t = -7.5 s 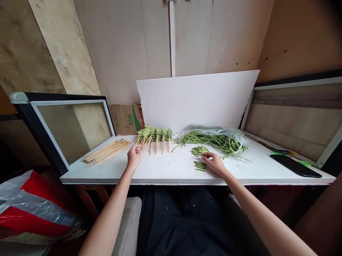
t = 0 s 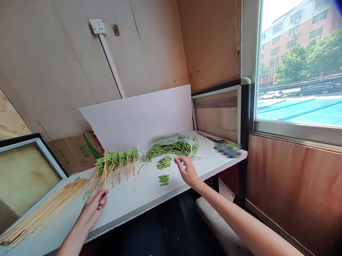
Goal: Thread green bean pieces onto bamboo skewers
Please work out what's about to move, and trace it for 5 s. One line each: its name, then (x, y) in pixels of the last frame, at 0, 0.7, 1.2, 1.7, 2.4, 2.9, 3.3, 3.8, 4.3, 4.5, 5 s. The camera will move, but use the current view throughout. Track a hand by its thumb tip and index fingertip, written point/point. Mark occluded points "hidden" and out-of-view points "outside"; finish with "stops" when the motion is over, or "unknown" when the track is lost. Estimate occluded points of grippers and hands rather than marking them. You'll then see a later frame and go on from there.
bamboo skewer: (105, 173) (135, 193) (137, 190) (149, 196) (152, 194) (152, 194) (151, 195) (148, 190) (152, 188) (153, 188) (150, 186)
green bean piece: (175, 160) (168, 168) (167, 171) (166, 169) (163, 171) (164, 170) (163, 172) (164, 166) (162, 165) (162, 165) (161, 162)
left hand: (108, 185)/(109, 191) (131, 208)/(135, 208) (135, 208)/(135, 211) (144, 212)/(146, 214) (143, 212)/(145, 215) (142, 213)/(144, 215) (140, 213)/(143, 215) (138, 209)/(139, 210) (136, 212)/(140, 216) (138, 213)/(142, 217) (137, 211)/(139, 212)
right hand: (177, 160)/(175, 163) (168, 168)/(166, 170) (168, 168)/(167, 167) (167, 167)/(166, 167) (166, 167)/(164, 168) (166, 168)/(165, 168) (165, 169)/(165, 170) (164, 166)/(164, 167) (161, 165)/(165, 166) (162, 165)/(166, 166) (161, 162)/(163, 163)

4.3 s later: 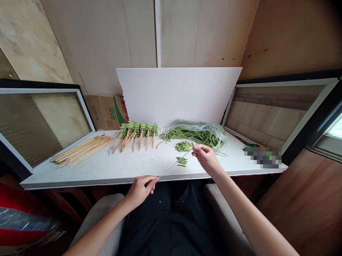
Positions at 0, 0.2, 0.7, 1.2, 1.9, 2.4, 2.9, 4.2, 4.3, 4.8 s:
bamboo skewer: (174, 165) (175, 166) (174, 163) (177, 165) (172, 173) (173, 165) (167, 172) (164, 167) (166, 165) (163, 165)
green bean piece: (193, 147) (195, 148) (195, 144) (195, 145) (180, 157) (175, 162) (170, 164) (166, 161) (168, 162) (165, 164)
left hand: (157, 180)/(158, 184) (159, 181)/(160, 186) (159, 179)/(159, 181) (160, 186)/(165, 190) (164, 190)/(167, 196) (165, 188)/(167, 197) (166, 183)/(166, 186) (161, 179)/(165, 186) (160, 179)/(164, 185) (154, 175)/(157, 178)
right hand: (193, 147)/(195, 150) (196, 148)/(197, 150) (196, 144)/(195, 146) (196, 145)/(196, 149) (181, 156)/(181, 159) (177, 162)/(176, 163) (171, 165)/(171, 167) (187, 161)/(185, 160) (187, 161)/(185, 161) (185, 156)/(183, 153)

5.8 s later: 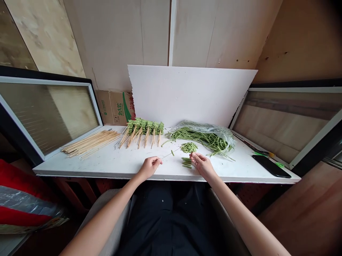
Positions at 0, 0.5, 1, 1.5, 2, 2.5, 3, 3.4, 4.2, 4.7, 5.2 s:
green bean piece: (191, 156) (190, 151) (189, 153) (190, 152) (190, 153) (190, 155) (179, 155) (176, 157) (175, 155) (176, 157) (177, 158)
right hand: (193, 154)/(192, 154) (191, 151)/(188, 151) (192, 152)/(189, 152) (192, 151)/(189, 151) (192, 151)/(190, 152) (190, 151)/(190, 157) (180, 156)/(179, 159) (177, 158)/(176, 161) (180, 167)/(182, 167) (194, 154)/(191, 152) (193, 154)/(190, 155)

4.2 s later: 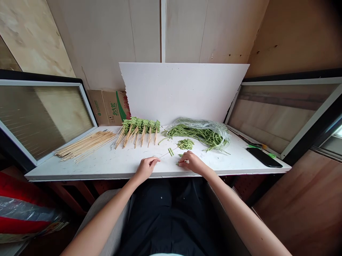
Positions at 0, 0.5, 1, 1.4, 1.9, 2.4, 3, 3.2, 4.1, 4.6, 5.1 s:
green bean piece: hidden (189, 149) (188, 151) (188, 150) (188, 150) (188, 152) (190, 150) (188, 149) (177, 151) (174, 153) (173, 149)
right hand: (178, 163)/(180, 164) (190, 150)/(188, 148) (189, 150)/(186, 150) (189, 150)/(187, 150) (189, 150)/(187, 150) (189, 152)/(188, 152) (190, 148)/(189, 150) (188, 147)/(188, 149) (177, 152)/(178, 154) (174, 154)/(175, 157) (179, 165)/(181, 163)

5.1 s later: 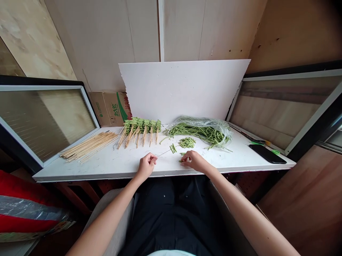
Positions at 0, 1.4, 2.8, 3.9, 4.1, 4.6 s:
green bean piece: (183, 161) (190, 148) (190, 150) (188, 148) stops
right hand: (181, 164)/(182, 161) (191, 148)/(189, 147) (190, 149)/(189, 150) (187, 145)/(188, 151) (187, 146)/(187, 151) (186, 145)/(186, 148)

